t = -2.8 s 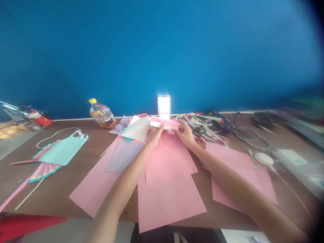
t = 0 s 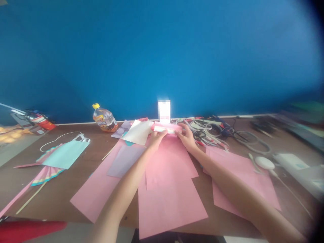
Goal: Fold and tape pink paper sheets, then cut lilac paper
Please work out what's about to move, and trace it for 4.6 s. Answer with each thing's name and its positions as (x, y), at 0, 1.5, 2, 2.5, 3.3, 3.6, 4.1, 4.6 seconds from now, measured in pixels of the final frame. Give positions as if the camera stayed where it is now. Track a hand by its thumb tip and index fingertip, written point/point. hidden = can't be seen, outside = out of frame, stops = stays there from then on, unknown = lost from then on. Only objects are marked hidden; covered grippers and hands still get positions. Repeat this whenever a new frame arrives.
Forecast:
right hand: (176, 131)/(178, 125) (172, 139)/(167, 134) (177, 138)/(170, 133) (173, 138)/(169, 137) (173, 136)/(172, 137) (173, 136)/(171, 133) (171, 137)/(171, 135) (172, 137)/(171, 139)

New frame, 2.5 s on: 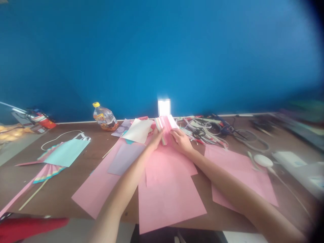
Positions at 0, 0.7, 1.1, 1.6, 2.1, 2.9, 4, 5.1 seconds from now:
left hand: (165, 128)/(163, 125) (167, 127)/(167, 126) (166, 128)/(167, 127) (166, 129)/(166, 131) (168, 130)/(166, 132) (169, 131)/(171, 133) (160, 131)/(161, 131) (157, 131)/(161, 131)
right hand: (173, 136)/(168, 135) (173, 134)/(171, 136) (173, 135)/(171, 132) (171, 136)/(171, 133) (172, 136)/(171, 137) (173, 135)/(171, 134) (177, 132)/(174, 131) (174, 134)/(172, 136)

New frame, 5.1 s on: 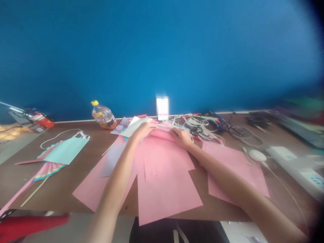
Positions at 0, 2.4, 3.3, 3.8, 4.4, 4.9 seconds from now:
pleated pink paper sheet with taped edges: (164, 132) (168, 118) (169, 143) (170, 141) (169, 142) (173, 143)
right hand: (172, 132)/(170, 133) (175, 133)/(171, 127) (174, 128)/(174, 128) (176, 122)/(174, 122) stops

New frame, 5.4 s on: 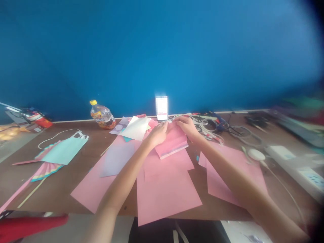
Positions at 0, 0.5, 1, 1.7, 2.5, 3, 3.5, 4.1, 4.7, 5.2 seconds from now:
pleated pink paper sheet with taped edges: (171, 140) (175, 142) (175, 141) (176, 144) (175, 144) (177, 143) (180, 139) (180, 140) stops
left hand: (170, 128)/(169, 129) (171, 125)/(170, 129) (172, 130)/(174, 129) (173, 127)/(169, 135) (174, 129)/(169, 135) (174, 131)/(164, 135) (170, 131)/(171, 130) (171, 130)/(173, 130) (173, 125)/(170, 132) (169, 124)/(172, 127)
right hand: (178, 123)/(173, 123) (176, 123)/(174, 122) (176, 121)/(175, 121) (174, 125)/(173, 124) (178, 122)/(174, 120) (180, 121)/(175, 122) (182, 118)/(178, 119) (183, 117)/(179, 115) (181, 116)/(178, 116) (178, 120)/(174, 117)

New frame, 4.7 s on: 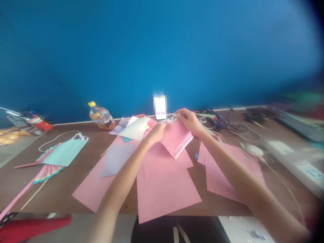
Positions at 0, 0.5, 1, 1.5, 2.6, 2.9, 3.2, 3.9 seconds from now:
left hand: (171, 124)/(168, 131) (168, 123)/(170, 126) (175, 127)/(169, 127) (175, 125)/(172, 130) (173, 123)/(169, 131) (174, 123)/(173, 128) (174, 123)/(171, 130) (176, 128)/(170, 132)
right hand: (179, 115)/(176, 115) (175, 119)/(172, 116) (175, 122)/(172, 118) (175, 122)/(173, 119) (178, 120)/(175, 121) (177, 119)/(174, 120) (177, 119)/(175, 121) (182, 115)/(181, 118)

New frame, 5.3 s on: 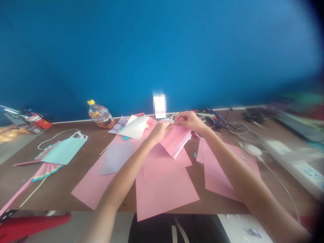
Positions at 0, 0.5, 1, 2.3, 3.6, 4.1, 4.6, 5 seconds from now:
pleated pink paper sheet with taped edges: (176, 140) (176, 137) (177, 137) (181, 136) (179, 147) (179, 146) (176, 144) (174, 142)
left hand: (174, 125)/(170, 131) (168, 131)/(172, 129) (164, 136)/(169, 125) (171, 137)/(177, 130) (177, 132)/(172, 137) (174, 132)/(169, 137) (173, 132)/(169, 134) (172, 131)/(172, 132)
right hand: (174, 122)/(175, 122) (180, 118)/(176, 121) (179, 118)/(178, 120) (180, 116)/(181, 117) (177, 128)/(175, 132) (177, 131)/(176, 133) (180, 125)/(179, 127) (178, 122)/(176, 124)

